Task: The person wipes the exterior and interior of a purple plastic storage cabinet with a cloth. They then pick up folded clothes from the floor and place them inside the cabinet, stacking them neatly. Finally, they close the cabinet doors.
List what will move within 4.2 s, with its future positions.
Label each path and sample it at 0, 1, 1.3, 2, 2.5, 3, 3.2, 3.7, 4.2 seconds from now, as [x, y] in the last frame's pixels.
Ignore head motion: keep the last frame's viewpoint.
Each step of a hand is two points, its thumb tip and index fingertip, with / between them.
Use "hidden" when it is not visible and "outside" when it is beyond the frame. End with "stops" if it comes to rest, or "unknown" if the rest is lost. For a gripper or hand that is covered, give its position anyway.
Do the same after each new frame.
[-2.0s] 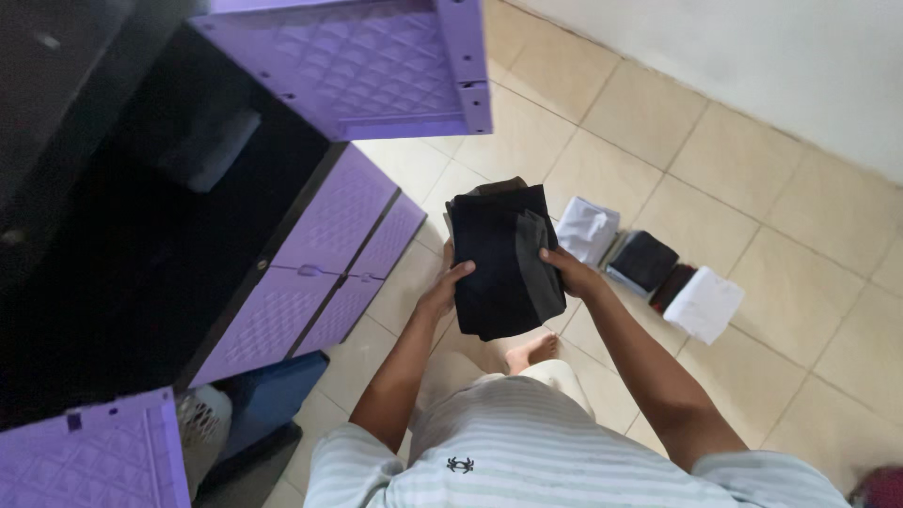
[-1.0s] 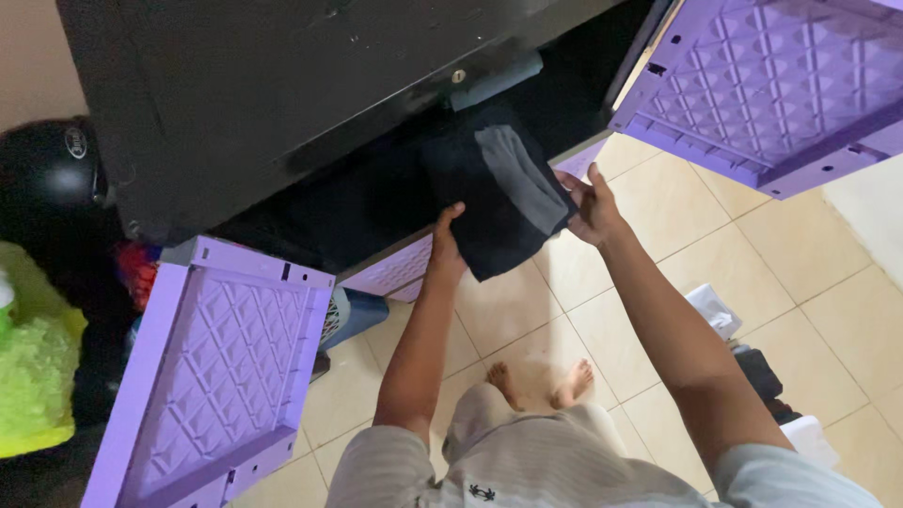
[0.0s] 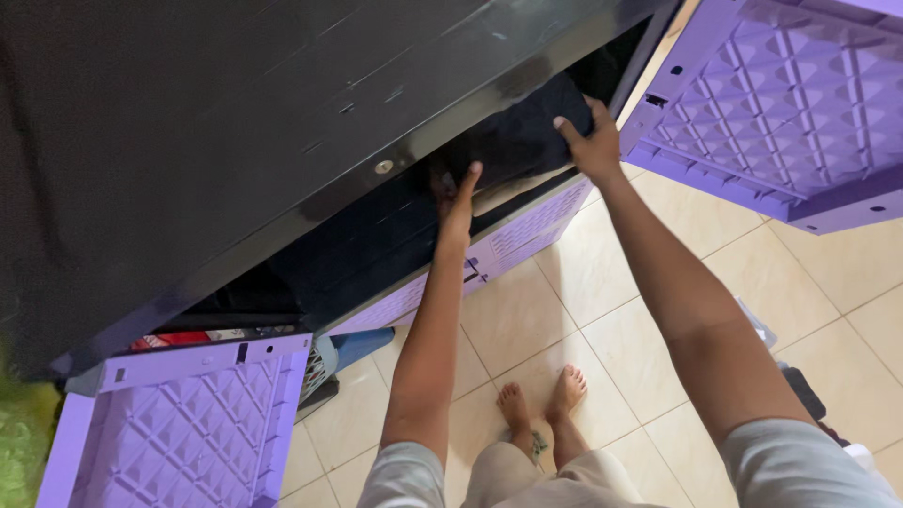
black folded clothes stack with grey band and beige layer: [511, 144] [507, 108] [343, 40] stops
white-topped folded clothes stack: [858, 459] [858, 459] [858, 459] [858, 459] [858, 459] [858, 459] [858, 459] [858, 459] [806, 390]
left hand: [478, 168]/[435, 161] [475, 136]/[427, 136] [531, 243]/[467, 212] [566, 433]/[559, 385] [637, 506]/[627, 455] [696, 501]/[671, 477] [721, 478]/[697, 449] [717, 388]/[694, 382] [697, 359]/[682, 364]
right hand: [562, 121]/[579, 98] [516, 151]/[579, 114] [576, 319]/[619, 293] outside outside outside outside [754, 429]/[778, 443] [734, 394]/[766, 414]

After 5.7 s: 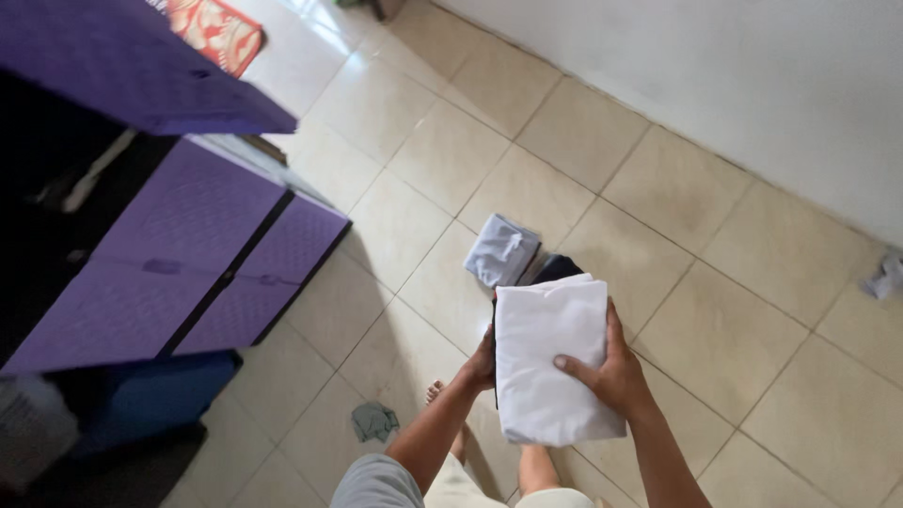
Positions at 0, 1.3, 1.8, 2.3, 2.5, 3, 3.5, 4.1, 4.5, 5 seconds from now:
white-topped folded clothes stack: [556, 360] [25, 373] [34, 289] [61, 295] [69, 282] outside outside [16, 293] [9, 293] [17, 290]
left hand: [488, 320]/[530, 320] [71, 392]/[106, 354] [58, 316]/[85, 286] [59, 291]/[87, 268] [65, 299]/[96, 278] [73, 310]/[102, 297] [37, 304]/[56, 292] [20, 324]/[42, 319] [44, 318]/[68, 318] outside
right hand: [557, 363]/[612, 297] outside outside outside outside outside outside [16, 347]/outside outside [66, 345]/[50, 303]

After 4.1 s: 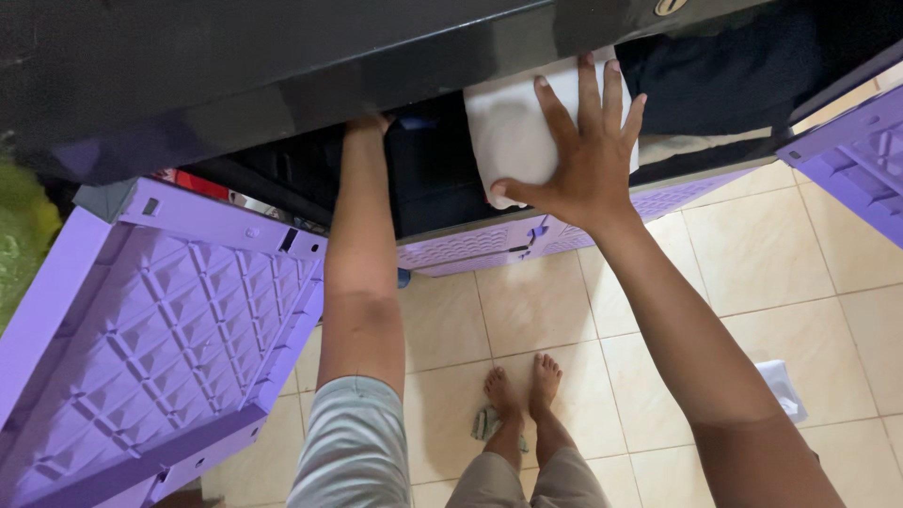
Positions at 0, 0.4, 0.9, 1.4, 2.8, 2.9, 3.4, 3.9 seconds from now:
white-topped folded clothes stack: [547, 127] [554, 127] [560, 129] [567, 65] [518, 32] [519, 18] stops
left hand: [360, 52]/[365, 56] [389, 74]/[387, 83] [489, 143]/[414, 97] [553, 108]/[578, 55] [496, 44]/outside [437, 47]/[398, 0] [359, 9]/outside [569, 290]/[570, 247]
right hand: [493, 193]/[541, 85] [487, 176]/[545, 98] [514, 230]/[580, 191] [524, 167]/[545, 142] [500, 98]/[521, 53] [501, 117]/[519, 73] [506, 133]/[521, 93] [568, 339]/[589, 318]

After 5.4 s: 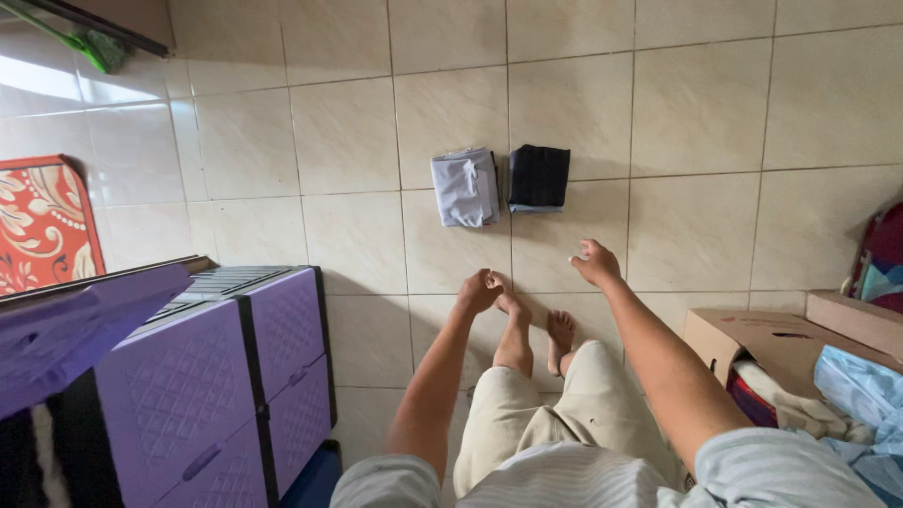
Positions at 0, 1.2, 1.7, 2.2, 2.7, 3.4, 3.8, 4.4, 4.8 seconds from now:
black striped and pale blue folded clothes stack: [538, 178] [515, 167] [519, 186] [449, 329] [304, 492] outside outside outside outside
left hand: [504, 286]/[492, 267] [506, 182]/[502, 182] [435, 169]/[481, 179] [355, 291]/[403, 261] [251, 477]/[305, 406] outside outside [93, 500]/[99, 482] [89, 489]/[114, 463]
right hand: [564, 251]/[579, 230] [532, 182]/[533, 185] [543, 200]/[540, 190] [489, 300]/[477, 270] [355, 420]/[336, 383] outside outside [40, 507]/[42, 469] outside

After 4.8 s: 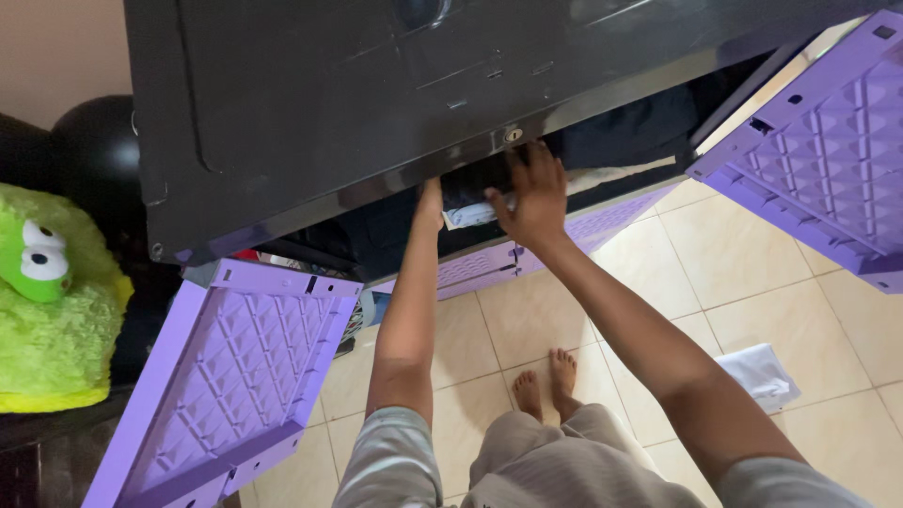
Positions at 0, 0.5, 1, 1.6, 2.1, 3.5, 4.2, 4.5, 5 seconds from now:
black striped and pale blue folded clothes stack: [480, 192] [479, 185] [512, 168] [521, 178] stops
light grey folded clothes stack: [758, 377] [758, 377] [758, 377] [758, 377] [758, 377] [733, 341] [735, 359] [762, 407] [813, 477]
left hand: [434, 162]/[435, 163] [459, 155]/[440, 144] [521, 167]/[488, 119] [621, 359]/[607, 329] [659, 386]/[647, 389] [696, 327]/[681, 300] [715, 311]/[705, 339] unknown
right hand: [488, 189]/[513, 148] [485, 199]/[488, 150] [605, 370]/[624, 341] outside outside [721, 356]/[738, 377] [732, 376]/[727, 368] [764, 428]/[751, 415] outside/[823, 482]

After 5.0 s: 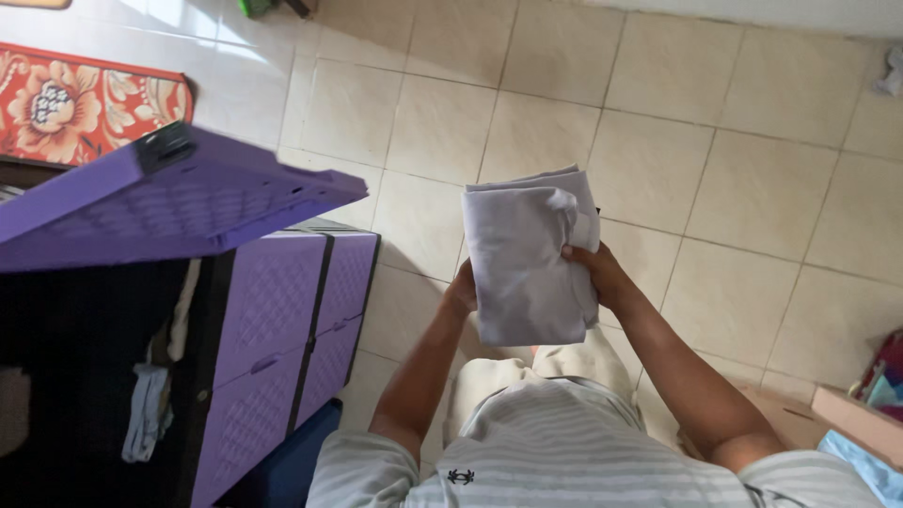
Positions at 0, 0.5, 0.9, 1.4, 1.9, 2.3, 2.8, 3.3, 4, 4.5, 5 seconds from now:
light grey folded clothes stack: [531, 258] [393, 363] [247, 480] outside [73, 494] [99, 480] [107, 468] [73, 491] outside stops
right hand: [566, 251]/[563, 236] [441, 312]/[439, 289] [296, 396]/[295, 363] [131, 435]/[128, 402] [109, 416]/[105, 390] [128, 414]/[111, 387] [139, 415]/[134, 384] [128, 459]/[108, 423] [194, 295]/[154, 280] unknown

